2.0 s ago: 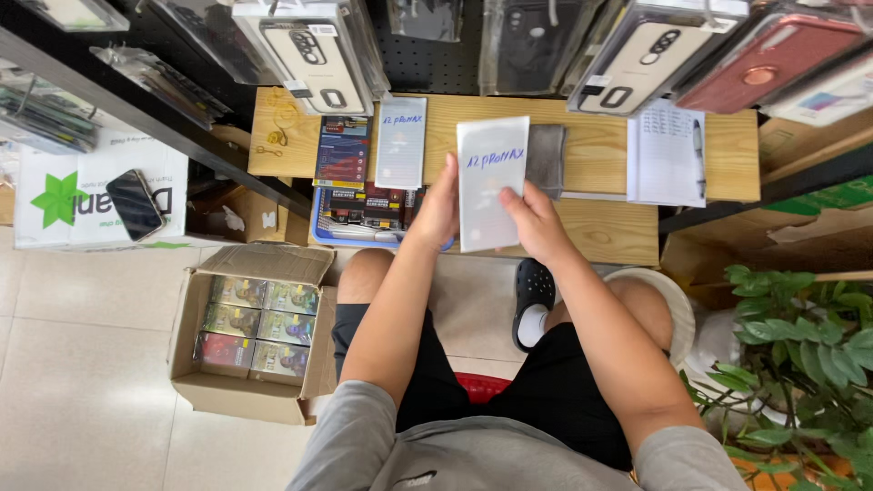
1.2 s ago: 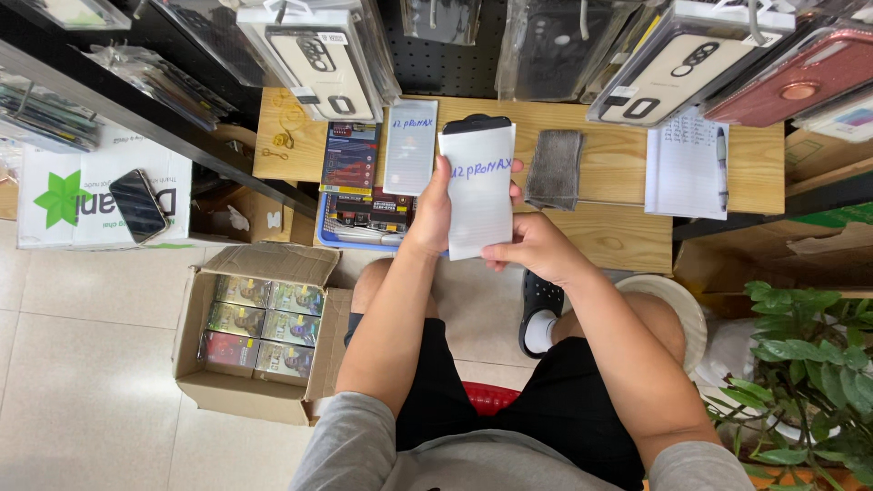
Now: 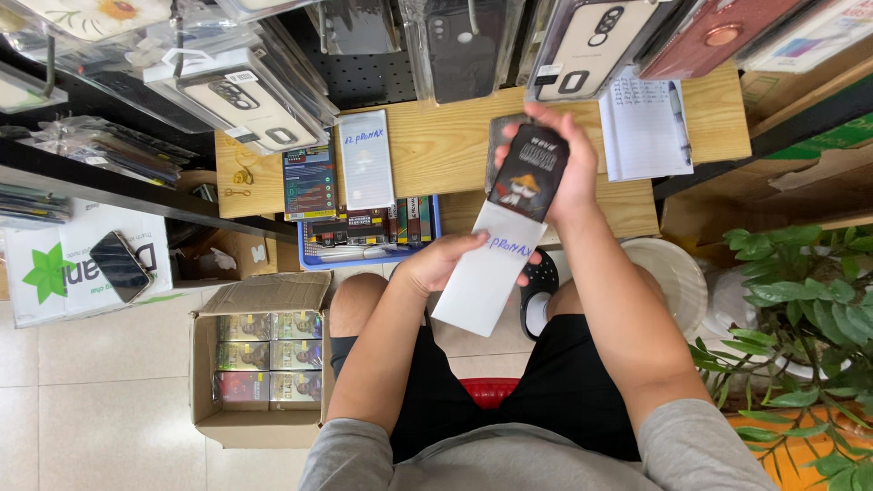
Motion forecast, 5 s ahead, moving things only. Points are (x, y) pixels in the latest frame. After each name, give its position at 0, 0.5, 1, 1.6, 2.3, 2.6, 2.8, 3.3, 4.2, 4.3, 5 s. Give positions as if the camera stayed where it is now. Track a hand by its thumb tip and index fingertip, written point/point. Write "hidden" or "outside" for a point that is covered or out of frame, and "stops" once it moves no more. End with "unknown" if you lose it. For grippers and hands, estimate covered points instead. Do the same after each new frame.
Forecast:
white sleeve labeled 12 PROMAX: (487, 269) (480, 276) (457, 229) (411, 199) (428, 179) (423, 172) (386, 161) (440, 181) (411, 171) (400, 167) (397, 165)
tempered glass screen protector with printed backing: (529, 175) (501, 207) (463, 226) (421, 194) (450, 222) (451, 216) (424, 196) (456, 229) (444, 213) (438, 209) (431, 209)
left hand: (493, 228)/(532, 244) (472, 203)/(524, 220) (434, 181)/(484, 190) (381, 165)/(434, 157) (424, 187)/(462, 191) (419, 178)/(466, 183) (379, 160)/(446, 157) (434, 185)/(471, 190) (409, 171)/(456, 172) (398, 171)/(445, 168) (392, 168)/(446, 172)
right hand: (566, 116)/(524, 107) (544, 128)/(503, 132) (500, 169)/(465, 146) (438, 258)/(407, 220) (460, 232)/(434, 188) (462, 233)/(440, 181) (432, 307)/(396, 267) (455, 230)/(429, 181) (459, 215)/(446, 159) (450, 226)/(435, 173) (442, 258)/(412, 221)

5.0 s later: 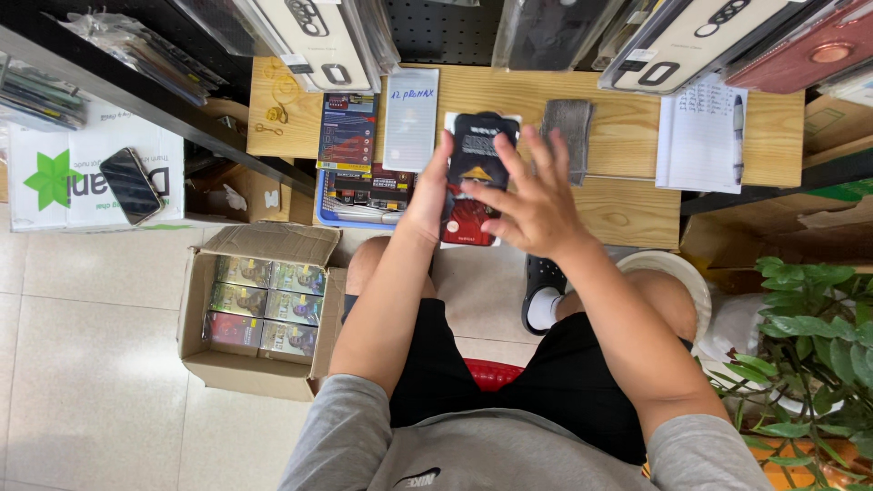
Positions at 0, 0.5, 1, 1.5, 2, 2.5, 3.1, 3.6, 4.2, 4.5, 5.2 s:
white sleeve labeled 12 PROMAX: (452, 125) (481, 141) (480, 169) (456, 86) (442, 155) (496, 145) (477, 126) (493, 170) (476, 160) (463, 181) (469, 198)
tempered glass screen protector with printed backing: (477, 179) (493, 195) (500, 194) (446, 151) (443, 153) (509, 197) (494, 193) (459, 158) (437, 150) (444, 149) (454, 156)
left hand: (449, 127)/(498, 143) (463, 141)/(493, 149) (484, 156)/(525, 169) (400, 110)/(464, 107) (401, 112)/(465, 111) (495, 142)/(518, 159) (475, 137)/(514, 148) (424, 118)/(480, 110) (393, 118)/(424, 87) (394, 118)/(419, 90) (407, 119)/(432, 97)
right hand: (484, 230)/(459, 187) (493, 225)/(475, 168) (493, 197)/(492, 137) (444, 261)/(427, 216) (497, 222)/(484, 167) (507, 193)/(504, 134) (536, 183)/(530, 124) (514, 224)/(488, 171) (500, 244)/(481, 192) (503, 235)/(488, 184) (478, 255)/(461, 207)

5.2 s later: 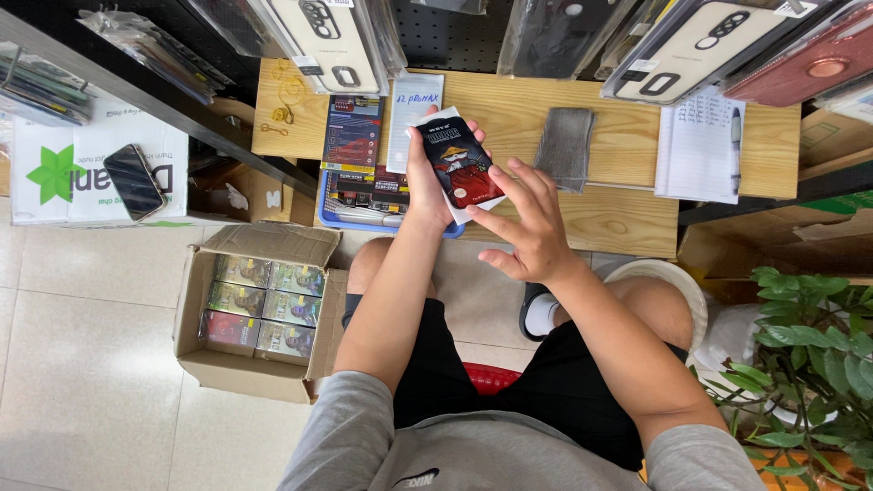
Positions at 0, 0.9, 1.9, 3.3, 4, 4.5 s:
white sleeve labeled 12 PROMAX: (472, 205) (476, 210) (509, 189) stops
tempered glass screen protector with printed backing: (458, 162) (493, 193) (524, 192) (576, 182) stops
left hand: (413, 125)/(438, 104) (475, 136)/(487, 118) (540, 213)/(498, 119) (521, 161)/(531, 151) (532, 178)/(536, 161) (536, 179)/(537, 161)
right hand: (481, 260)/(466, 212) (507, 238)/(486, 193) (525, 186)/(520, 136) (644, 143)/(571, 112) (638, 137)/(566, 112) (635, 134)/(564, 112)

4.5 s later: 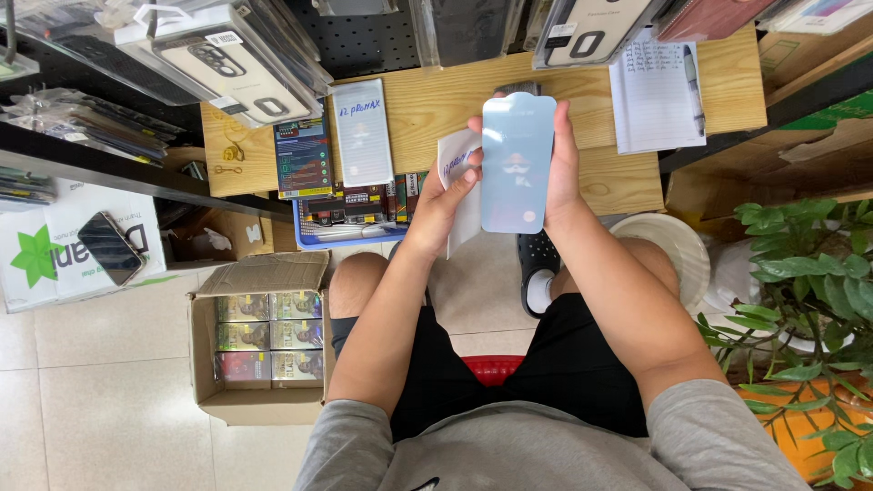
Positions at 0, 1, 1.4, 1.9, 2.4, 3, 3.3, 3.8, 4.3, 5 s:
white sleeve labeled 12 PROMAX: (461, 188) (460, 189) (460, 189) (457, 189) (457, 190) (462, 193) (454, 193) (454, 175) (432, 148) (394, 154)
tempered glass screen protector with printed backing: (517, 164) (516, 165) (515, 165) (511, 165) (512, 165) (518, 169) (509, 169) (501, 170) (456, 185) (434, 198)
gray cleaning cloth: (518, 87) (518, 87) (518, 87) (518, 87) (518, 87) (518, 87) (518, 87) (518, 87) (518, 87) (501, 139)
left hand: (480, 170)/(479, 150) (480, 168)/(478, 149) (475, 171)/(474, 152) (471, 172)/(470, 155) (472, 173)/(471, 158) (482, 174)/(479, 158) (471, 176)/(468, 159) (464, 163)/(458, 125) (436, 160)/(471, 155) (393, 173)/(462, 152)
right hand: (567, 104)/(494, 94) (564, 103)/(491, 96) (563, 103)/(496, 103) (560, 104)/(494, 104) (562, 107)/(492, 106) (570, 114)/(494, 101) (557, 112)/(484, 102) (526, 132)/(498, 99) (500, 132)/(490, 110) (513, 130)/(518, 122)

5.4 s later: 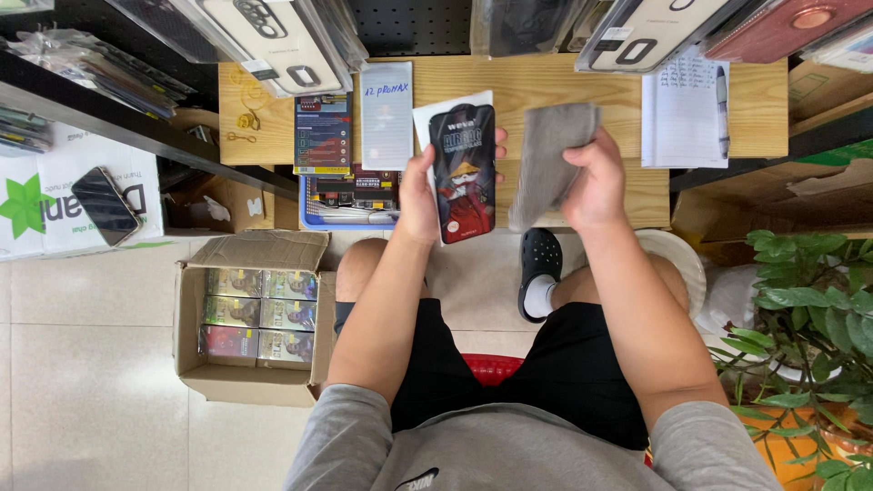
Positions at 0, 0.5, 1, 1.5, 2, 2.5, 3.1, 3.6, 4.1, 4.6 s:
white sleeve labeled 12 PROMAX: (426, 130) (451, 142) (441, 135) (464, 148) (422, 120) (414, 116) (437, 133) (418, 133) (357, 113) (435, 124)
tempered glass screen protector with printed backing: (464, 173) (481, 189) (477, 180) (491, 198) (462, 169) (457, 165) (469, 206) (459, 184) (410, 150) (462, 172)
gray cleaning cloth: (550, 157) (519, 156) (513, 160) (515, 141) (460, 193) (542, 137) (496, 142) (477, 156) (436, 225) (545, 129)
left hand: (428, 145)/(486, 125) (466, 162)/(494, 153) (458, 152)/(476, 145) (474, 150)/(488, 149) (427, 133)/(483, 129) (425, 128)/(473, 114) (454, 148)/(482, 152) (429, 145)/(469, 149) (364, 121)/(423, 98) (443, 133)/(476, 139)
right hand: (566, 155)/(562, 126) (515, 136)/(535, 144) (502, 147)/(524, 153) (513, 127)/(525, 131) (457, 190)/(457, 184) (559, 126)/(561, 162) (469, 185)/(455, 162) (454, 200)/(439, 177) (434, 253)/(415, 242) (546, 138)/(561, 123)

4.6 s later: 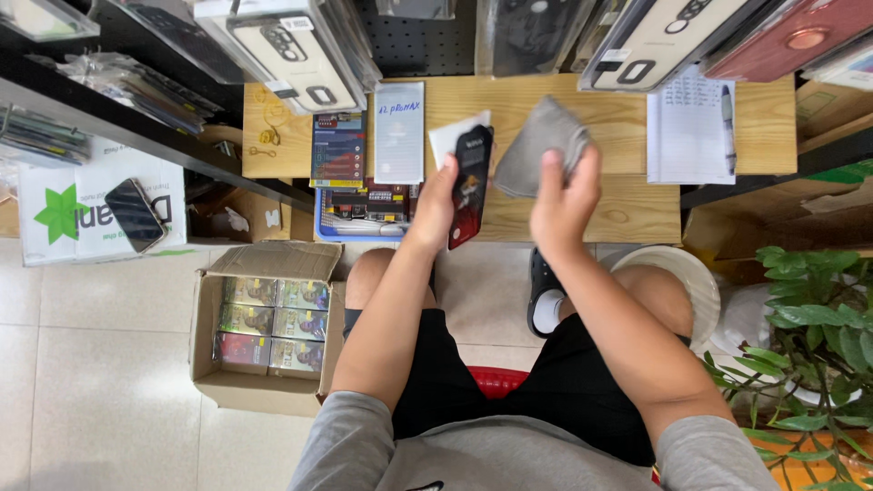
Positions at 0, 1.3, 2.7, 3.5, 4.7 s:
white sleeve labeled 12 PROMAX: (443, 142) (406, 126) (426, 133) (393, 115) (476, 153)
tempered glass screen protector with printed backing: (469, 187) (449, 166) (466, 172) (440, 153) (499, 198)
gray cleaning cloth: (540, 147) (465, 219) (493, 195) (457, 224) (529, 167)
left hand: (451, 150)/(483, 156) (409, 135)/(468, 125) (441, 135)/(467, 142) (399, 128)/(452, 103) (490, 162)/(506, 161)
right hand: (550, 155)/(564, 141) (442, 240)/(424, 221) (484, 178)/(507, 179) (447, 215)/(473, 212) (529, 140)/(549, 147)

